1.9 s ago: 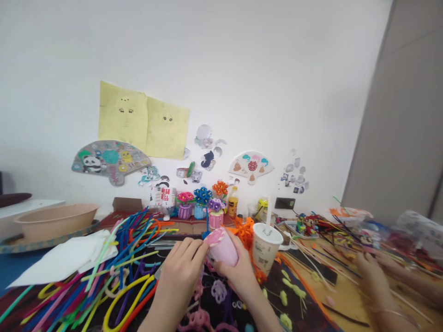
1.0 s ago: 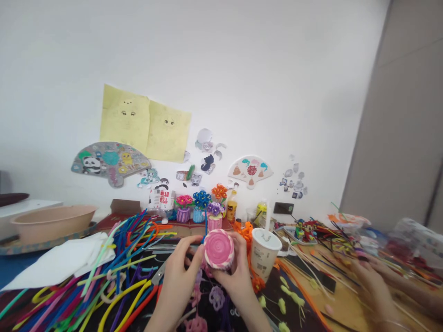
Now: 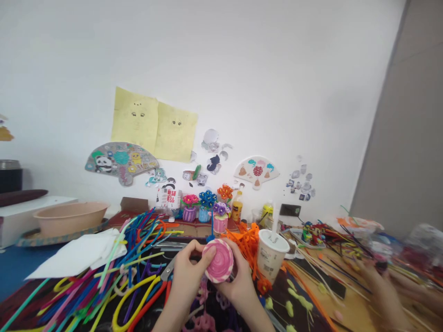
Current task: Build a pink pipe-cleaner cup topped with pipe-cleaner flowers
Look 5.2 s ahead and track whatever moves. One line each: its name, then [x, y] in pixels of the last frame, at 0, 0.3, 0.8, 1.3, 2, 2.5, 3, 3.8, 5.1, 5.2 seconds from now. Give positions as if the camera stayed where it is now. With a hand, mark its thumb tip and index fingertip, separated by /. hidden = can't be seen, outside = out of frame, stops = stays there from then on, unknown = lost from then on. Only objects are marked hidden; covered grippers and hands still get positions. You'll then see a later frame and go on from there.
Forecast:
pink pipe-cleaner cup: [218, 261] [215, 263] [251, 244] [242, 246] [240, 247] [240, 248] [236, 251] [214, 266] [218, 263] [219, 262]
pink pipe-cleaner flower: hidden hidden [210, 260] [210, 260] [210, 260] [210, 260] [203, 260] [182, 234] [206, 244] [206, 246]
left hand: [217, 247]/[210, 257] [224, 258]/[216, 244] [195, 239]/[197, 239] [205, 280]/[216, 284] [196, 300]/[210, 305] [197, 304]/[210, 311] [204, 260]/[212, 264] [199, 237]/[197, 244] [211, 250]/[209, 257] [211, 250]/[210, 257]
right hand: [213, 277]/[220, 243] [212, 282]/[216, 245] [248, 243]/[253, 232] [240, 244]/[246, 231] [236, 247]/[243, 234] [234, 248]/[242, 236] [228, 255]/[237, 235] [204, 291]/[214, 247] [204, 286]/[215, 246] [204, 286]/[215, 245]

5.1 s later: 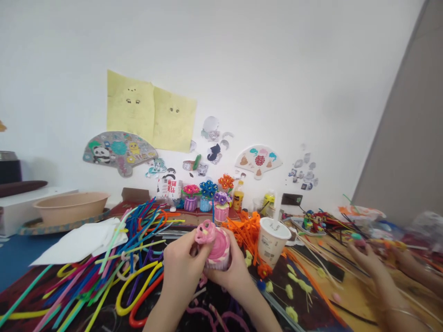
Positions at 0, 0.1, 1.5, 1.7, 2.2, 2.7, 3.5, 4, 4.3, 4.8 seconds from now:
pink pipe-cleaner cup: [217, 250] [218, 249] [214, 256] [212, 259] [213, 259] [217, 255] [216, 255] [219, 252] [216, 255] [214, 259]
pink pipe-cleaner flower: [205, 232] [205, 234] [204, 224] [202, 223] [201, 224] [202, 223] [194, 222] [202, 228] [198, 225] [201, 224]
left hand: [210, 238]/[209, 245] [210, 238]/[209, 245] [210, 235]/[205, 244] [210, 235]/[205, 243] [210, 236]/[200, 246] [211, 235]/[209, 238] [204, 234]/[202, 225] [211, 237]/[204, 248] [211, 235]/[207, 240] [212, 236]/[208, 236]
right hand: [203, 272]/[214, 234] [204, 273]/[214, 234] [205, 283]/[209, 238] [207, 287]/[208, 237] [214, 285]/[212, 237] [216, 288]/[215, 233] [215, 289]/[215, 234] [217, 283]/[220, 228] [218, 277]/[224, 238] [216, 282]/[220, 244]

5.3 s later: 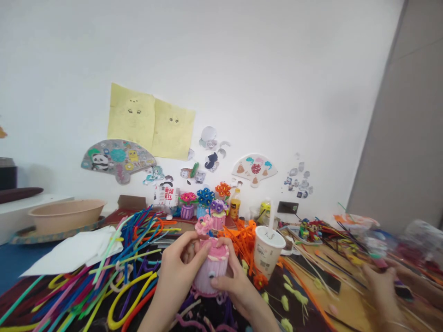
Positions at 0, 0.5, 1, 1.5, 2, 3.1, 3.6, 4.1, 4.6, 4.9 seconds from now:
pink pipe-cleaner cup: [211, 267] [211, 282] [210, 293] [211, 282] [216, 261] [200, 249] [201, 250] [211, 259] [221, 264] [225, 272]
pink pipe-cleaner flower: [204, 226] [199, 236] [202, 245] [199, 241] [209, 227] [188, 214] [189, 213] [202, 222] [242, 253] [232, 257]
lavender pipe-cleaner flower: hidden hidden hidden hidden [220, 292] [220, 292] [222, 268] [262, 231] [270, 233] [265, 233]
left hand: [211, 245]/[206, 244] [210, 250]/[204, 253] [210, 254]/[208, 260] [211, 251]/[210, 249] [218, 264]/[213, 229] [205, 242]/[195, 226] [205, 241]/[195, 226] [216, 255]/[205, 230] [229, 272]/[217, 234] [229, 274]/[218, 234]
right hand: [213, 289]/[219, 250] [220, 311]/[216, 257] [222, 328]/[213, 269] [220, 310]/[217, 257] [218, 282]/[224, 235] [234, 298]/[216, 284] [229, 275]/[222, 272] [252, 235]/[253, 232] [256, 236]/[258, 235] [250, 238]/[252, 235]

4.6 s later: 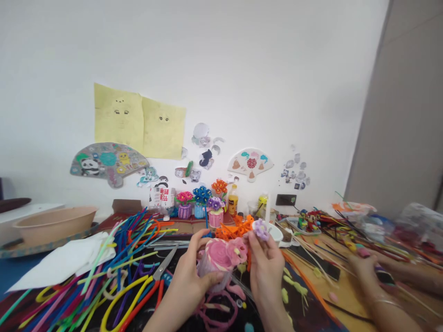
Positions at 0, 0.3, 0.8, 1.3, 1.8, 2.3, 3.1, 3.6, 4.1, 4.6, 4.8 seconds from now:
pink pipe-cleaner cup: [215, 264] [219, 272] [226, 280] [224, 279] [219, 274] [217, 274] [208, 266] [210, 266] [210, 265] [206, 271] [206, 273]
pink pipe-cleaner flower: [237, 251] [226, 256] [209, 249] [212, 254] [205, 247] [207, 245] [192, 241] [196, 240] [192, 246] [182, 253] [183, 250]
lavender pipe-cleaner flower: [260, 230] [255, 230] [256, 227] [245, 229] [233, 239] [228, 241] [215, 231] [207, 228] [208, 230] [202, 233] [204, 234]
left hand: [223, 272]/[210, 233] [223, 274]/[212, 234] [225, 279]/[215, 238] [226, 279]/[216, 236] [221, 269]/[210, 234] [220, 266]/[208, 236] [203, 246]/[203, 242] stops
right hand: [249, 233]/[252, 232] [244, 235]/[246, 231] [245, 235]/[248, 233] [236, 239]/[238, 233] [225, 250]/[223, 240] [222, 252]/[221, 241] [206, 286]/[207, 243] [204, 287]/[207, 244] [204, 292]/[209, 237] [200, 299]/[205, 239] [201, 299]/[204, 240]

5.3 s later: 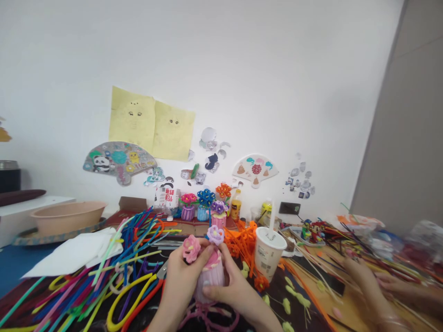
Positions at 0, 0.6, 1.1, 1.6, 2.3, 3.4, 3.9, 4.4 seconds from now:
pink pipe-cleaner cup: [210, 276] [209, 269] [211, 268] [211, 269] [209, 272] [235, 244] [226, 251] [227, 250]
pink pipe-cleaner flower: [191, 248] [191, 236] [198, 239] [196, 242] [196, 238] [234, 217] [221, 228] [222, 224]
lavender pipe-cleaner flower: [215, 234] [204, 222] [213, 226] [214, 233] [219, 231] [252, 222] [240, 230] [244, 228]
left hand: [213, 248]/[211, 247] [204, 241]/[202, 240] [208, 248]/[206, 248] [207, 245]/[205, 251] [208, 247]/[206, 247] [203, 270]/[210, 273] [205, 268]/[208, 272] [209, 268]/[209, 274]
right hand: [207, 295]/[209, 241] [212, 284]/[212, 242] [214, 291]/[212, 244] [211, 290]/[210, 242] [213, 297]/[211, 246] [232, 250]/[247, 224] [221, 261]/[236, 229] [224, 259]/[238, 226]

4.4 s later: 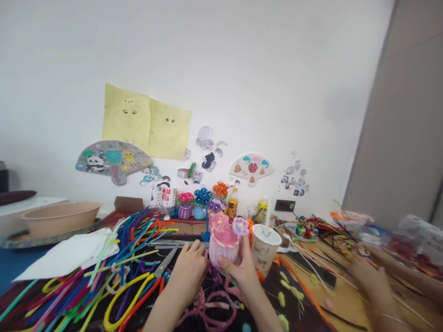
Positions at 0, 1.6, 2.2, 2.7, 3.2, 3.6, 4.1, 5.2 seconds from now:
pink pipe-cleaner cup: [224, 247] [239, 240] [234, 242] [223, 249] [213, 272] [207, 284] [209, 283] [212, 277]
pink pipe-cleaner flower: [219, 222] [246, 210] [236, 212] [219, 215] [211, 246] [197, 273] [199, 274] [202, 259]
lavender pipe-cleaner flower: [240, 226] [262, 221] [256, 221] [241, 220] [235, 240] [228, 259] [231, 259] [233, 251]
lavender pipe-cleaner flower: hidden [199, 266] [195, 256] [199, 255] [160, 227] [175, 219] [188, 227] [196, 231]
left hand: [207, 266]/[207, 272] [204, 251]/[202, 264] [197, 242]/[196, 243] [196, 240]/[199, 234] [181, 229]/[176, 225] [188, 233]/[186, 239] [196, 242]/[196, 246] [200, 249]/[208, 248]
right hand: [221, 256]/[235, 223] [238, 239]/[254, 223] [230, 244]/[246, 225] [222, 253]/[234, 228] [221, 295]/[219, 233] [216, 331]/[209, 236] [215, 323]/[211, 237] [218, 309]/[212, 233]

